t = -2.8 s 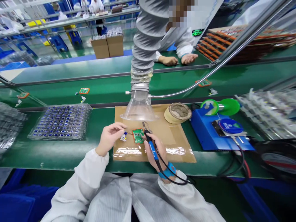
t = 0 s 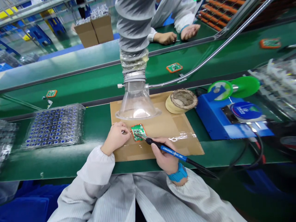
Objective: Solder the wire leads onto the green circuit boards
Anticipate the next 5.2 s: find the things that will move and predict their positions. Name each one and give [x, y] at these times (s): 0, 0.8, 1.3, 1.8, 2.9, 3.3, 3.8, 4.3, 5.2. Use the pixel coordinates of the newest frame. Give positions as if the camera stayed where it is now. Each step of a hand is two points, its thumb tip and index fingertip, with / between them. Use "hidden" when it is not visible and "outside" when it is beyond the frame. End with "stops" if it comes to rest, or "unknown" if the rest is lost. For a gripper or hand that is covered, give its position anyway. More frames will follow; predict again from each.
blue and black soldering iron: [164, 149] [162, 151] [161, 151] [167, 151] [171, 146] [172, 144] [189, 146] [190, 147] [147, 142]
green circuit board in orange housing: [138, 132] [138, 131] [139, 130] [139, 130] [48, 95] stops
green circuit board in orange housing: [174, 68] [174, 68] [174, 68] [174, 68] [174, 68] [174, 68] [174, 68] [154, 99] [133, 131]
left hand: [129, 133]/[129, 137] [129, 133]/[129, 137] [129, 133]/[129, 137] [129, 133]/[129, 137] [93, 104]/[90, 101] [113, 114]/[114, 115] unknown
right hand: [152, 143]/[152, 142] [149, 144]/[150, 143] [149, 144]/[150, 144] [154, 144]/[154, 143] [160, 138]/[159, 138] [163, 138]/[162, 137] [176, 136]/[175, 136] [177, 138]/[176, 137] [140, 139]/[139, 128]

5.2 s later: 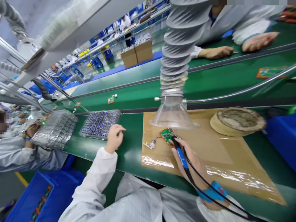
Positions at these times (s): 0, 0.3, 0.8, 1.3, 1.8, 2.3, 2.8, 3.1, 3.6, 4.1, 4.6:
blue and black soldering iron: [181, 155] [182, 156] [185, 156] [197, 156] [189, 159] [197, 156] [193, 158] [210, 162] [204, 162] stops
green circuit board in orange housing: [167, 136] [169, 138] [173, 138] [175, 140] stops
small blue component: hidden [99, 136] [107, 130] hidden hidden hidden hidden hidden hidden hidden hidden
left hand: [120, 132]/[126, 131] [99, 135]/[101, 135] [107, 132]/[106, 133] [171, 143]/[165, 146] [168, 154]/[166, 158] [175, 152]/[172, 155] [169, 145]/[168, 150] [163, 141]/[163, 145] stops
right hand: [173, 149]/[174, 139] [173, 150]/[175, 141] [176, 149]/[178, 140] [184, 148]/[186, 141] [172, 151]/[176, 144] [178, 148]/[184, 143] [177, 147]/[182, 143] [192, 149]/[194, 145] [188, 153]/[188, 152] stops

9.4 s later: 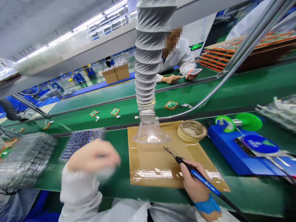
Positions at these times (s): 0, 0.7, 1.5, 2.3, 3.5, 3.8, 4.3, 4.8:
blue and black soldering iron: [195, 173] [196, 173] [181, 171] [166, 172] [166, 172] [164, 171] [165, 170] [161, 173]
green circuit board in orange housing: [115, 112] [115, 114] [152, 160] [147, 164] [146, 163] [145, 162] [146, 161] [148, 158]
right hand: [181, 163]/[183, 162] [183, 164]/[183, 163] [168, 164]/[169, 156] [157, 169]/[156, 157] [155, 168]/[155, 160] [149, 170]/[152, 161] [150, 166]/[152, 159] [150, 167]/[150, 158]

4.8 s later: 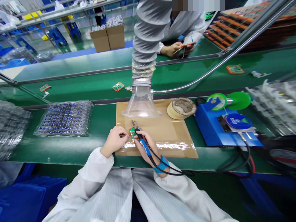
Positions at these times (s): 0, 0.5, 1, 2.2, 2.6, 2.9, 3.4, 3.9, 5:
blue and black soldering iron: [144, 145] [144, 144] [161, 148] [157, 149] [164, 150] [197, 141] [187, 147] [181, 144] [148, 146]
green circuit board in orange housing: [135, 133] [133, 131] [135, 130] [135, 130] [136, 130] [136, 130] [109, 94] [72, 87] [72, 87]
green circuit board in orange housing: [118, 87] [118, 87] [118, 87] [118, 87] [118, 87] [118, 87] [118, 87] hidden [130, 138]
left hand: [128, 135]/[128, 138] [127, 135]/[127, 138] [127, 134]/[128, 137] [127, 134]/[127, 137] [127, 134]/[126, 137] [128, 136]/[127, 138] [102, 99]/[103, 101] unknown
right hand: [135, 140]/[136, 133] [136, 140]/[137, 132] [151, 143]/[149, 142] [147, 143]/[146, 142] [153, 143]/[153, 142] [184, 131]/[189, 127] [174, 138]/[178, 134] [170, 138]/[173, 134] [139, 143]/[139, 134]

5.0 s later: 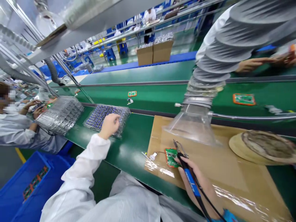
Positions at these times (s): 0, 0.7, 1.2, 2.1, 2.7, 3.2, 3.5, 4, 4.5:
blue and black soldering iron: [190, 177] [191, 176] [190, 175] [204, 180] [203, 179] [217, 186] [215, 192] [205, 186] [204, 186]
green circuit board in orange housing: [173, 157] [174, 159] [174, 157] [200, 159] [199, 158] [191, 157] [187, 155] [182, 152] [181, 151]
left hand: [118, 121]/[122, 119] [112, 109]/[112, 109] [122, 114]/[121, 116] [181, 162]/[174, 164] [181, 167]/[174, 167] [164, 153]/[163, 157] [162, 153]/[162, 156] stops
right hand: [178, 168]/[179, 157] [181, 167]/[181, 156] [181, 167]/[182, 157] [184, 167]/[191, 162] [184, 165]/[188, 160] [196, 169]/[199, 164] [196, 177]/[196, 175] [189, 173]/[189, 171] [188, 173]/[188, 171]

